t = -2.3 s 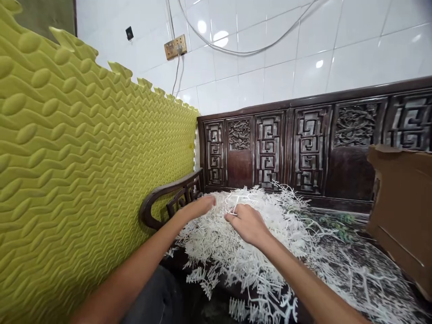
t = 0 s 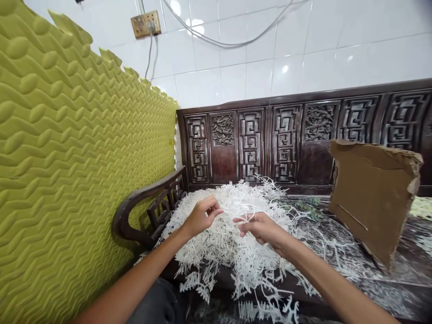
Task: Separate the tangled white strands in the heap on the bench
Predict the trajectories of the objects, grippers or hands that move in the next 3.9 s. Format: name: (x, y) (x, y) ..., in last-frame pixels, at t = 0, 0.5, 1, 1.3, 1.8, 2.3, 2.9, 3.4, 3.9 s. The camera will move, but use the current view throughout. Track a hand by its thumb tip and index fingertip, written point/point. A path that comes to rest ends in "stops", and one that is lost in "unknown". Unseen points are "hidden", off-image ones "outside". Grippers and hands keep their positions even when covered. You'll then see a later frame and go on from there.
white plastic branch with fronds: (247, 229) (246, 226) (244, 227) (242, 237) (254, 231) (247, 228) (252, 207) (244, 203) (239, 216)
left hand: (223, 210)/(219, 214) (228, 213)/(225, 218) (226, 217)/(219, 221) (221, 213)/(215, 217) (221, 213)/(223, 197) (223, 210)/(225, 218) (229, 251)/(231, 239) (235, 249)/(236, 217) (229, 216)/(232, 220)
right hand: (239, 229)/(238, 226) (232, 222)/(233, 215) (226, 230)/(242, 236) (225, 255)/(228, 261) (240, 212)/(235, 207) (236, 215)/(234, 202) (252, 196)/(244, 188) (243, 208)/(242, 188) (235, 215)/(234, 205)

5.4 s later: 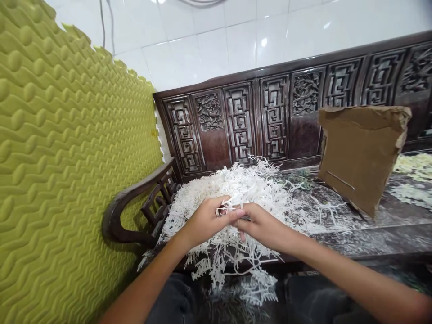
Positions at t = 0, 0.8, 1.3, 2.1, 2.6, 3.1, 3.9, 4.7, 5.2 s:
white plastic branch with fronds: (236, 221) (238, 217) (251, 216) (243, 215) (243, 228) (244, 226) (241, 208) (232, 213) (232, 215)
left hand: (240, 214)/(231, 218) (238, 208)/(225, 222) (219, 184)/(216, 208) (246, 220)/(233, 213) (242, 214)/(234, 227) (238, 189)/(232, 211) (243, 207)/(232, 205) (230, 190)/(222, 202) (228, 188)/(224, 197)
right hand: (227, 221)/(237, 237) (233, 206)/(238, 223) (249, 197)/(256, 215) (236, 213)/(241, 225) (238, 235)/(251, 241) (245, 206)/(246, 216) (237, 204)/(256, 212) (228, 208)/(236, 208) (227, 208)/(233, 211)

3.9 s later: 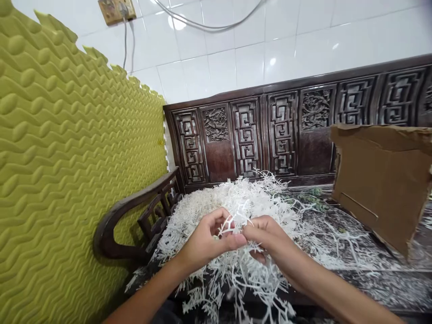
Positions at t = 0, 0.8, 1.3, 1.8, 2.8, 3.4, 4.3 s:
white plastic branch with fronds: (240, 238) (231, 239) (231, 239) (247, 251) (199, 249) (219, 235) (215, 271)
left hand: (243, 237)/(230, 231) (230, 211)/(221, 224) (229, 206)/(224, 217) (198, 202)/(201, 219) unknown
right hand: (236, 234)/(258, 246) (227, 232)/(236, 233) (227, 231)/(233, 236) (234, 239)/(245, 240) (187, 251)/(194, 256) (212, 227)/(220, 232) (199, 265)/(215, 274)

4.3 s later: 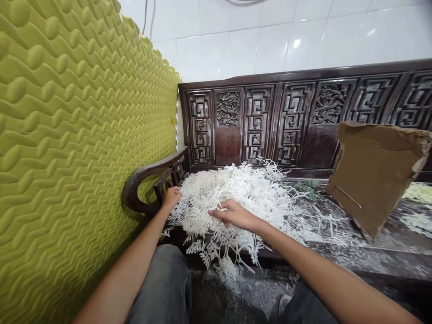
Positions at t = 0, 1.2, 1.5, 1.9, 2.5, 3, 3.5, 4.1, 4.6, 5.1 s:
white plastic branch with fronds: (221, 221) (242, 194) (242, 195) (235, 200) (231, 215) (233, 194) (223, 196) (220, 190) (239, 192) (257, 187)
left hand: (184, 190)/(185, 190) (233, 196)/(231, 196) (236, 200)/(234, 196) (230, 193)/(228, 198) (192, 183)/(191, 186) (229, 188)/(225, 186) (219, 181)/(214, 190) (217, 183)/(214, 186) (223, 183)/(226, 187) (201, 177)/(203, 176)
right hand: (210, 215)/(221, 223) (245, 179)/(232, 180) (245, 181)/(232, 181) (231, 194)/(230, 198) (223, 206)/(233, 215) (234, 178)/(231, 188) (220, 184)/(221, 190) (221, 180)/(221, 187) (233, 184)/(248, 194) (255, 179)/(272, 195)

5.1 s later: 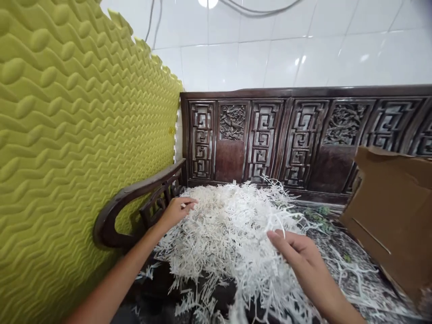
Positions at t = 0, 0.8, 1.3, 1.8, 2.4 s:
white plastic branch with fronds: (271, 243) (259, 253) (255, 253) (268, 262) (251, 260)
left hand: (197, 205)/(199, 203) (248, 254)/(242, 228) (231, 225)/(223, 232) (218, 212)/(217, 220) (236, 225)/(221, 232)
right hand: (270, 233)/(294, 259) (254, 237)/(274, 259) (252, 247)/(276, 268) (260, 240)/(284, 262) (247, 255)/(272, 274)

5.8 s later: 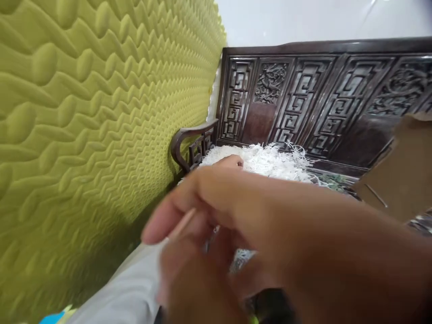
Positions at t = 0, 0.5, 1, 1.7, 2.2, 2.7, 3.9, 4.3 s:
white plastic branch with fronds: hidden hidden hidden (264, 177) (262, 169) (266, 165) (251, 160) (251, 160)
left hand: (244, 169)/(245, 169) (244, 169)/(245, 170) (237, 180)/(235, 175) (237, 180)/(236, 175) (259, 165)/(255, 165) (263, 155)/(259, 159) (235, 145)/(226, 149) (248, 148)/(236, 150)

